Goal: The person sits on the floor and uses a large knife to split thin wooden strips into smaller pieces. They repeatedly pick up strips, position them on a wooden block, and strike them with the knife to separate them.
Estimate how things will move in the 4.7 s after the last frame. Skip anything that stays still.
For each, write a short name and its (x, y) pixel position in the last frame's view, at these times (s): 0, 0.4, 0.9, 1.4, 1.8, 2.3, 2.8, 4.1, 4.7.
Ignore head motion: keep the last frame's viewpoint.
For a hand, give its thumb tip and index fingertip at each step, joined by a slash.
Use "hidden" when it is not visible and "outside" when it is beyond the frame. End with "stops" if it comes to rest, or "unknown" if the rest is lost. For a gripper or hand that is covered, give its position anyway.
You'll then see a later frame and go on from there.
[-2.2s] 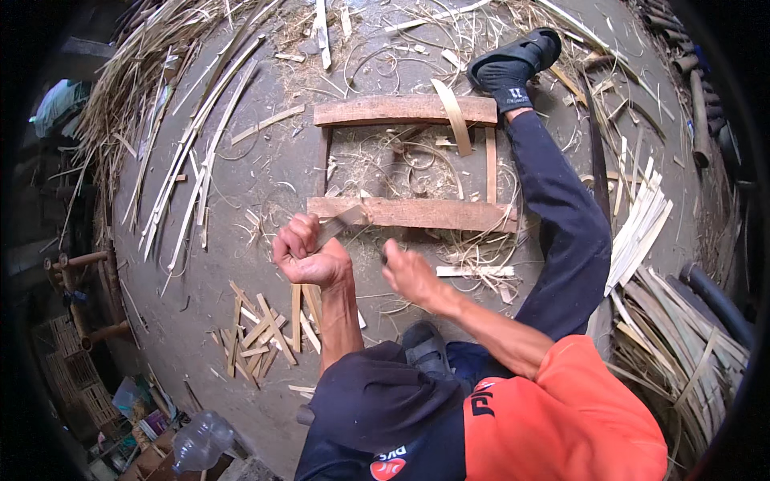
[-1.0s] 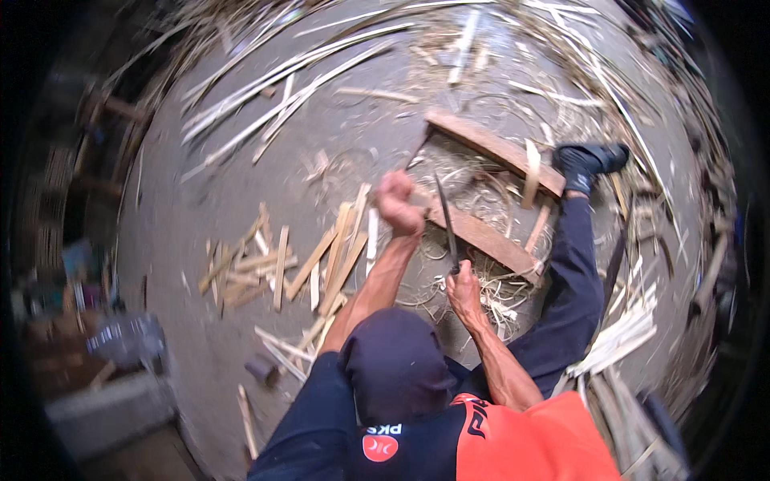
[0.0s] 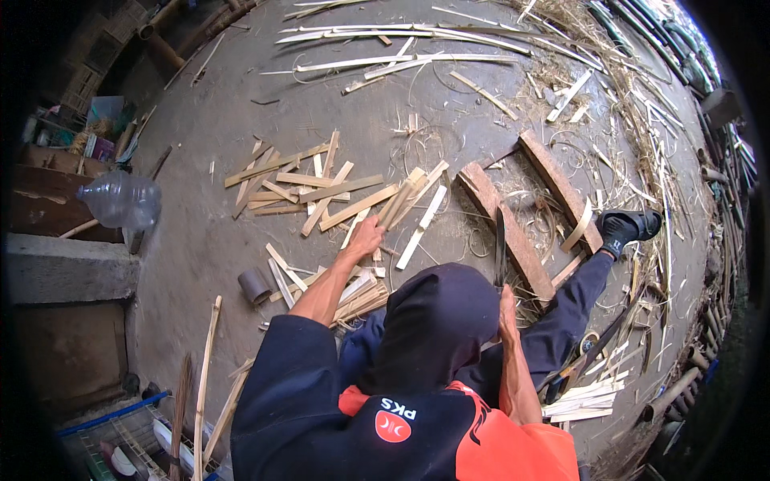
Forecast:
large knife with wooden handle: (500, 253) (525, 215) (567, 200) (571, 237) (562, 219) (560, 216) (553, 202) (545, 173) (516, 194)
flat tan bamboo strip: (393, 207) (462, 200) (519, 234) (542, 199) (542, 208) (540, 212) (537, 204) (541, 186) (537, 199)
left hand: (386, 230)/(380, 229) (456, 190)/(462, 193) (513, 256)/(517, 247) (541, 193)/(551, 197) (546, 209)/(544, 213) (549, 212)/(551, 213) (547, 202)/(548, 203) (558, 184)/(533, 189) (525, 180)/(521, 199)
right hand: (493, 290)/(498, 291) (482, 246)/(496, 241) (530, 242)/(541, 236) (557, 252)/(563, 243) (556, 234)/(553, 222) (557, 235)/(558, 215) (547, 226)/(551, 209) (540, 208)/(546, 209) (512, 223)/(510, 218)

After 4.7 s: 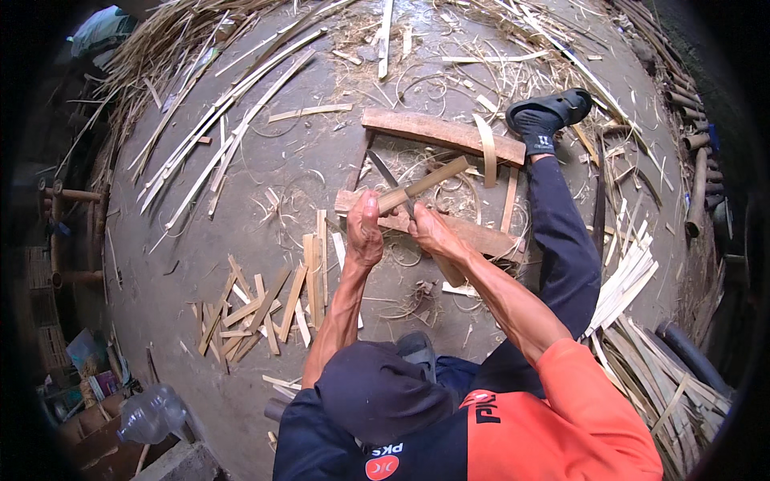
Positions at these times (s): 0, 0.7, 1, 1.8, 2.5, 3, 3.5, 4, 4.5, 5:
large knife with wooden handle: (396, 188) (372, 230) (392, 219) (423, 198) (410, 202) (410, 247) (371, 245) (395, 236) (371, 244) (378, 235)
flat tan bamboo strip: (403, 195) (353, 216) (349, 220) (333, 210) (331, 202) (317, 225) (350, 242) (350, 241) (354, 247) (351, 249)
thin brown bamboo offcut: (438, 176) (364, 210) (456, 167) stops
left hand: (371, 196)/(390, 206) (326, 215)/(329, 229) (315, 219)/(319, 231) (331, 198)/(336, 204) (338, 203)/(330, 201) (286, 228)/(301, 227) (336, 254)/(351, 257) (333, 252)/(342, 249) (337, 261)/(350, 272) (336, 259)/(354, 266)
right hand: (413, 218)/(410, 212) (389, 256)/(400, 250) (404, 256)/(413, 252) (443, 253)/(447, 243) (439, 261)/(446, 247) (430, 278)/(436, 265) (381, 269)/(391, 261) (413, 256)/(419, 251) (390, 274)/(400, 263) (412, 266)/(420, 257)

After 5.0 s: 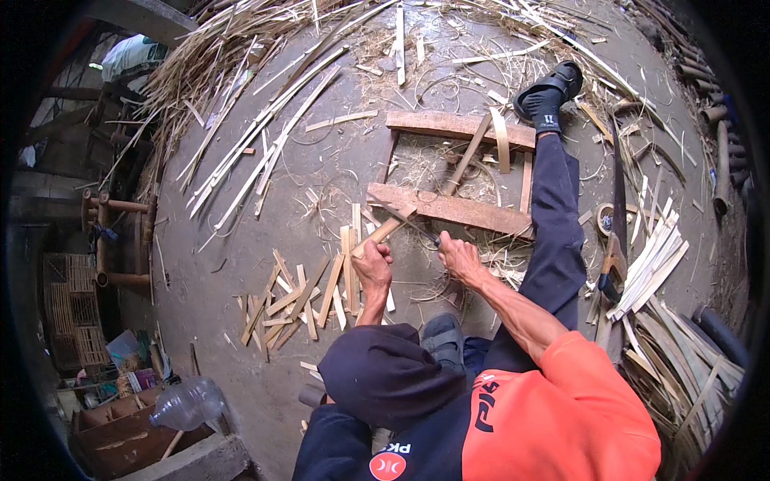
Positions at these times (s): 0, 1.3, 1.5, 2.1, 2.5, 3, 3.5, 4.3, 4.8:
large knife with wooden handle: (410, 224) (441, 219) (418, 235) (428, 231) (408, 250) (446, 235) (457, 184) (425, 74) (429, 86)
flat tan bamboo strip: (383, 232) (394, 226) (401, 232) (403, 233) (405, 239) (409, 241) (340, 266) hidden hidden
dark-faced bamboo strip: hidden hidden hidden hidden hidden hidden hidden (429, 155) (343, 185)
left hand: (368, 240)/(385, 247) (362, 231)/(360, 236) (375, 240)/(375, 243) (376, 251)/(380, 247) (373, 260)/(391, 266) (382, 263)/(400, 270) (331, 315)/(341, 316) (426, 160)/(429, 166) (342, 201)/(358, 212)
right hand: (443, 252)/(449, 244) (461, 260)/(469, 247) (437, 265)/(450, 260) (447, 244)/(455, 240) (440, 267)/(446, 261) (453, 256)/(462, 251) (464, 228)/(473, 224) (425, 129)/(437, 118) (461, 105)/(465, 107)

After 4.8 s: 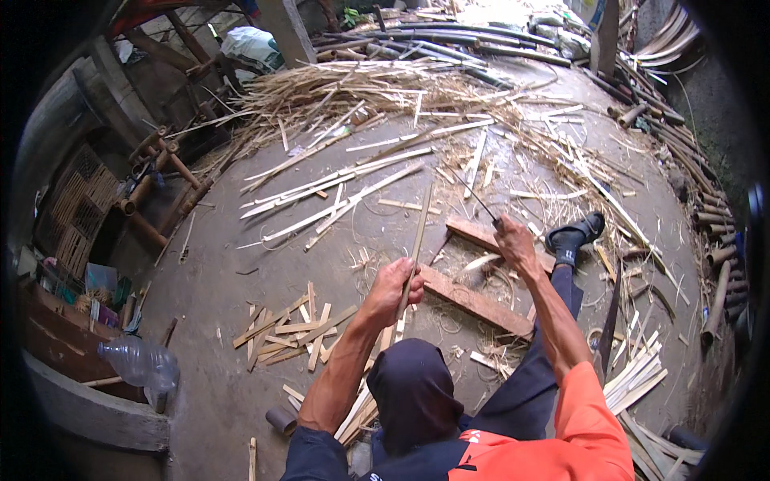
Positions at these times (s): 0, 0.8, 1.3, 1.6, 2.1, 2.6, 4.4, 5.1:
large knife with wooden handle: (484, 207) (508, 199) (458, 247) (463, 276) (458, 320) (461, 326) (473, 320) (453, 268)
dark-faced bamboo strip: (416, 247) (398, 256) (401, 269) (427, 277) (428, 280) (417, 269) hidden hidden
brown bamboo strip: hidden hidden hidden hidden hidden hidden (370, 330) (429, 319)
left hand: (411, 256)/(418, 268) (396, 288)/(403, 287) (369, 246)/(365, 237) (411, 268)/(409, 267) (411, 274)/(408, 273) (418, 267)/(418, 260) (377, 346)/(370, 350) (416, 347)/(419, 336)
right hand: (500, 226)/(502, 228) (526, 231)/(523, 231) (441, 299)/(452, 292) (465, 317)/(476, 311) (465, 343)/(472, 342) (457, 348)/(463, 352) (484, 359)/(488, 364) (433, 322)/(443, 308)

